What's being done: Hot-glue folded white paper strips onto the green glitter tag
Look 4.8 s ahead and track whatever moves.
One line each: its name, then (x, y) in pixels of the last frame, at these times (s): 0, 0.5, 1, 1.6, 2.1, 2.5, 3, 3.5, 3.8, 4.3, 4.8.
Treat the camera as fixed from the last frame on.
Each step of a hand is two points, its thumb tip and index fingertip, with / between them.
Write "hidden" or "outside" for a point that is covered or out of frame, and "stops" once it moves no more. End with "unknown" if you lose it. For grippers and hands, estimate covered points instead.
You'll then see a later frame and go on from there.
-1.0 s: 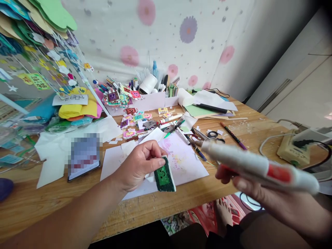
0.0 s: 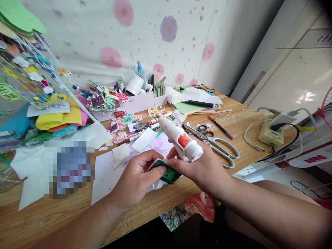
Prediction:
white hot glue gun: (179, 139) (176, 139) (182, 142) (205, 128) (203, 134) (204, 134) (202, 136) (197, 137) (196, 137) (198, 136) (199, 137)
green glitter tag: (167, 172) (168, 175) (161, 165) (178, 148) (177, 155) (178, 156) (178, 158) (174, 160) (175, 159) (176, 157) (178, 157)
small folded white paper strip: hidden hidden hidden (133, 176) (130, 174) (128, 173) (131, 174) (139, 159) (131, 171) (134, 168) (146, 164)
left hand: (166, 166)/(165, 163) (166, 168)/(167, 168) (161, 158)/(158, 161) (132, 165)/(132, 167) (133, 175)/(133, 176) (129, 168)/(127, 169) (130, 168)/(130, 171) (139, 157)/(137, 160) (133, 165)/(131, 171) (129, 158)/(134, 158) (141, 161)/(142, 163)
right hand: (168, 162)/(172, 151) (166, 161)/(171, 154) (171, 164)/(175, 155) (189, 147)/(192, 143) (187, 153)/(193, 148) (189, 154)/(194, 149) (189, 155)/(193, 149) (184, 158)/(190, 153) (185, 157)/(190, 153) stops

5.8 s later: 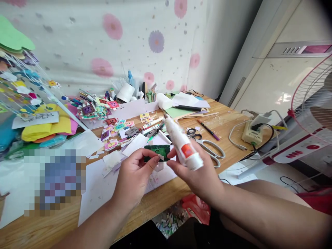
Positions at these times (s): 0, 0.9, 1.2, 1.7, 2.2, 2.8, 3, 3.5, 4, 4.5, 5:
white hot glue gun: (183, 144) (178, 150) (177, 151) (177, 153) (176, 153) (182, 154) (184, 146) (180, 146) (195, 134) (213, 163) (209, 172)
green glitter tag: (157, 153) (159, 162) (158, 164) (158, 163) (156, 163) (159, 166) (160, 170) (155, 169) (156, 170) (147, 164) (147, 164)
left hand: (159, 156)/(156, 157) (156, 169)/(161, 169) (157, 169)/(164, 170) (155, 167)/(163, 167) (154, 168)/(161, 167) (157, 173)/(162, 172) (157, 175)/(160, 178) (157, 172)/(150, 154) (156, 171)/(156, 170) (150, 168)/(150, 166) (151, 168)/(151, 166)
right hand: (169, 160)/(173, 152) (174, 163)/(173, 152) (170, 167)/(170, 154) (168, 171)/(168, 150) (168, 170)/(169, 160) (171, 167)/(170, 151) (171, 163)/(173, 157) (169, 165)/(172, 158) (180, 154)/(177, 146) (200, 180)/(195, 172) (196, 184)/(205, 189)

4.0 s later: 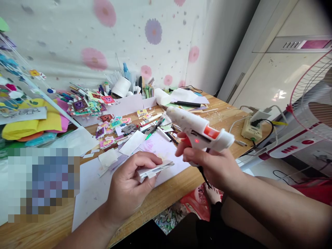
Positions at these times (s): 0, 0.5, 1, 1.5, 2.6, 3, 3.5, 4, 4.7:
white hot glue gun: (199, 130) (219, 161) (213, 171) (210, 168) (213, 150) (202, 146) (203, 160) (202, 157) (198, 186)
green glitter tag: (156, 169) (146, 163) (146, 163) (147, 164) (149, 164) (151, 161) (146, 157) (147, 160) (143, 162)
left hand: (156, 170)/(156, 169) (149, 167)/(149, 165) (151, 168)/(151, 165) (148, 168)/(152, 163) (152, 164)/(152, 159) (152, 161)/(151, 154) (146, 158)/(149, 153) (145, 162)/(152, 156) (147, 160)/(147, 157)
right hand: (183, 152)/(179, 143) (205, 180)/(199, 170) (200, 184)/(209, 189) (198, 183)/(191, 183) (188, 165)/(185, 153) (181, 164)/(184, 157) (192, 175)/(195, 173) (193, 174)/(200, 173) (191, 177)/(199, 184)

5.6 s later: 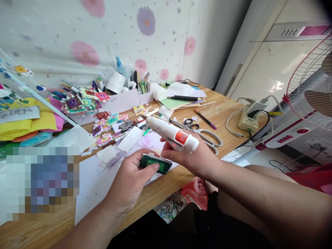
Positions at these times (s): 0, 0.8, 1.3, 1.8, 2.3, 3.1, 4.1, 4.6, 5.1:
white hot glue gun: (172, 135) (174, 137) (185, 127) (183, 127) (185, 126) (190, 134) (218, 107) (221, 109) (222, 113)
green glitter tag: (156, 164) (150, 165) (154, 152) (161, 162) (161, 163) (163, 172) (126, 175) (104, 141) (103, 139)
left hand: (159, 162)/(157, 157) (157, 158)/(151, 158) (153, 152)/(152, 148) (160, 157)/(160, 159) (159, 159)/(160, 160) (172, 166)/(167, 164) (116, 189)/(121, 185) (98, 149)/(89, 149) (90, 147)/(88, 152)
right hand: (161, 155)/(163, 145) (159, 157)/(164, 149) (165, 147)/(170, 135) (168, 147)/(172, 136) (171, 144)/(174, 136) (180, 163)/(179, 148) (203, 121)/(205, 125) (217, 111)/(219, 110) (178, 146)/(174, 139)

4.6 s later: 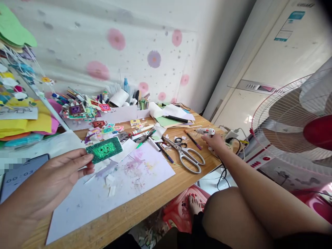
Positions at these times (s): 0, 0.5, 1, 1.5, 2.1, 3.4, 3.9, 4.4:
green glitter tag: (104, 149) (101, 148) (95, 149) (97, 149) (99, 151) (106, 164) stops
small white paper strip: (110, 180) (110, 180) (110, 180) (111, 179) (109, 183) (131, 166) (146, 161) (143, 169)
left hand: (100, 156)/(92, 155) (90, 153)/(87, 158) (80, 154)/(76, 160) (83, 155)/(80, 160) (85, 156)/(85, 158) (98, 160)/(95, 160) (147, 162)/(144, 168) (144, 168)/(143, 172)
right hand: (203, 134)/(204, 133) (169, 161)/(166, 154) (116, 177)/(106, 180) (120, 174)/(118, 175) (117, 177)/(112, 181) (133, 167)/(137, 165) (148, 161)/(151, 161) (147, 169)/(147, 171)

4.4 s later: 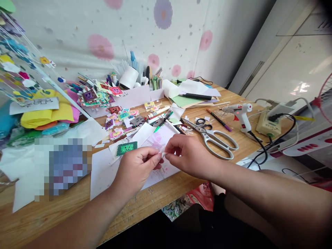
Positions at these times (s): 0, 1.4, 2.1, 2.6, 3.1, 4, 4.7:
right hand: (168, 155)/(168, 157) (168, 157)/(161, 145) (163, 156)/(162, 155) (166, 161)/(159, 154) (165, 157)/(165, 151) (169, 158)/(173, 161) (169, 160)/(172, 164)

